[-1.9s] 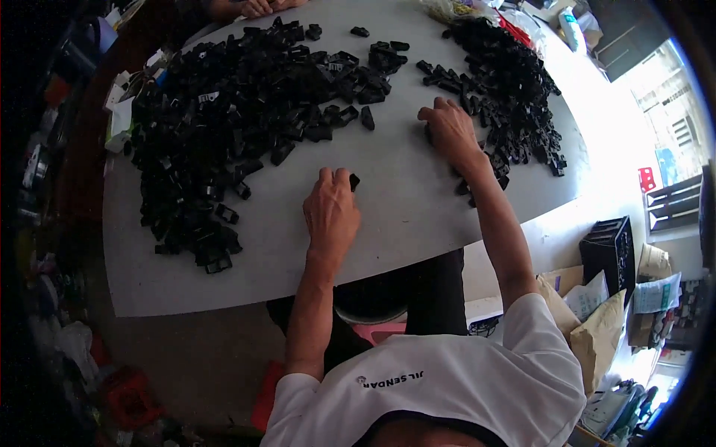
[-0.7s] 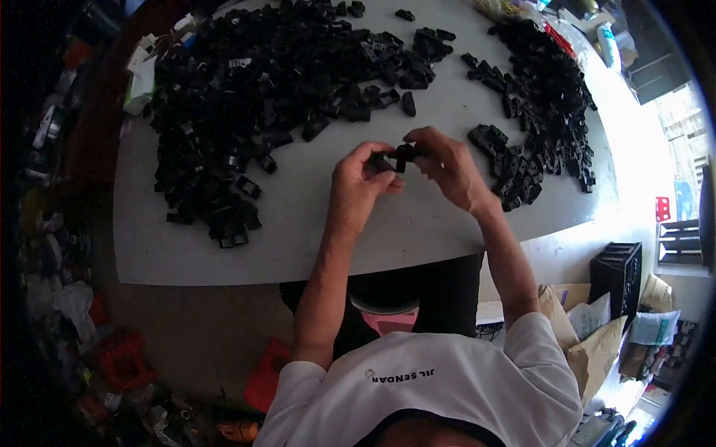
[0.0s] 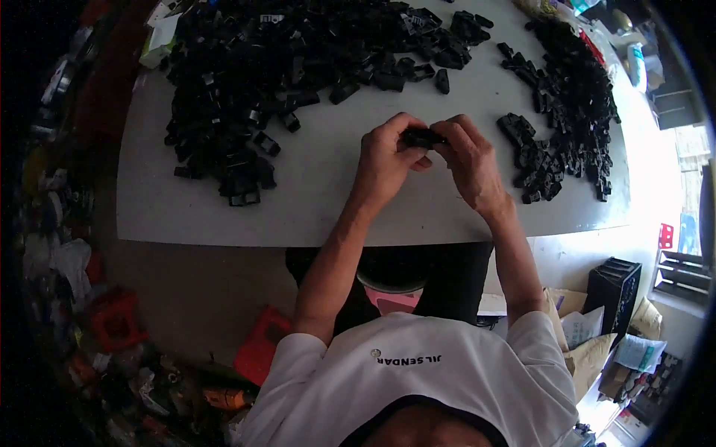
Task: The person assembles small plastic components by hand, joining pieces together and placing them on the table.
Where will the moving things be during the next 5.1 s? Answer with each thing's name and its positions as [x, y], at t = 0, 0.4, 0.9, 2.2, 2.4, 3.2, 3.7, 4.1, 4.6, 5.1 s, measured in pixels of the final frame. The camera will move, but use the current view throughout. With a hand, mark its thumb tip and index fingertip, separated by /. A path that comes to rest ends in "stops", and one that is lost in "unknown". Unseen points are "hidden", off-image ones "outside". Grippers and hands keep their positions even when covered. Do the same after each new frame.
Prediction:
black plastic housing: [414, 137] [409, 143] [416, 154] [405, 173] stops
black plastic insert: [431, 137] [425, 144] [433, 159] [410, 174] stops
black plastic housing: hidden hidden hidden [380, 126] [378, 127] [379, 132] [370, 132] [372, 138] [370, 137] [387, 134]
black plastic insert: [442, 80] [442, 80] [442, 80] [442, 80] [439, 83] [429, 94] [398, 118] [393, 125] [386, 134] [403, 129]
left hand: [422, 147]/[426, 131] [420, 154]/[422, 138] [427, 147]/[426, 141] [395, 128]/[390, 113] [386, 129]/[385, 117] [385, 137]/[389, 122] [379, 133]/[379, 118] [383, 141]/[383, 124] [383, 143]/[378, 125] [392, 144]/[394, 127]
right hand: [439, 146]/[435, 130] [432, 153]/[432, 140] [438, 166]/[438, 158] [397, 141]/[400, 129] [438, 96]/[427, 87] [428, 103]/[430, 91] [398, 131]/[390, 111] [394, 143]/[389, 115] [393, 148]/[392, 123] [402, 143]/[395, 121]

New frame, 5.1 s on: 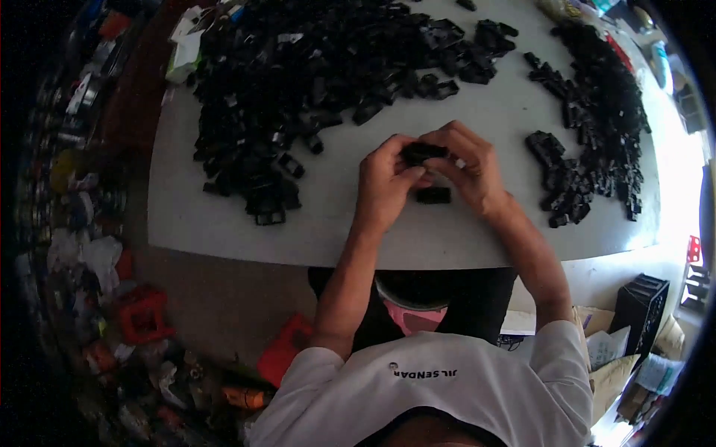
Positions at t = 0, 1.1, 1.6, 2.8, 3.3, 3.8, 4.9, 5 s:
black plastic housing: [417, 154] [411, 155] [431, 199] stops
black plastic insert: [432, 151] [423, 156] [437, 200] stops
black plastic housing: hidden hidden hidden [427, 153] [423, 158] [435, 157] [436, 148] [437, 166]
black plastic insert: hidden hidden hidden [492, 148] [437, 157] [449, 158] [442, 149] [442, 167]
left hand: [421, 165]/[424, 148] [417, 146]/[410, 138] [418, 151]/[411, 133] [433, 160]/[435, 142] [438, 166]/[442, 149] [431, 167]/[440, 150] [390, 131]/[391, 118] [412, 139]/[414, 128]
right hand: [431, 166]/[423, 143] [430, 158]/[430, 141] [452, 151]/[449, 142] [496, 145]/[497, 136] [445, 152]/[450, 148] [439, 153]/[444, 148] [436, 153]/[452, 142] [441, 172]/[455, 159]

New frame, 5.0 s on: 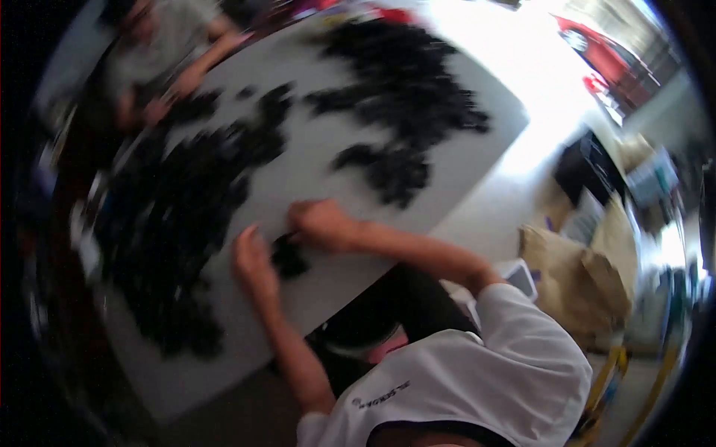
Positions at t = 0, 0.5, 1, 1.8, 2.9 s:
black plastic housing: [285, 241] [289, 267] stops
black plastic insert: [290, 239] [294, 266] stops
black plastic housing: hidden hidden [249, 233] [263, 242] [265, 247]
black plastic insert: hidden hidden hidden [302, 194] [276, 243]
left hand: [257, 236]/[256, 226] [274, 239]/[270, 232] [250, 238]/[254, 225] [267, 247]/[261, 231] [261, 237]/[259, 231]
right hand: [298, 240]/[300, 224] [251, 176]/[233, 174] [261, 247]/[253, 227] [309, 191]/[295, 187] [276, 246]/[280, 231]

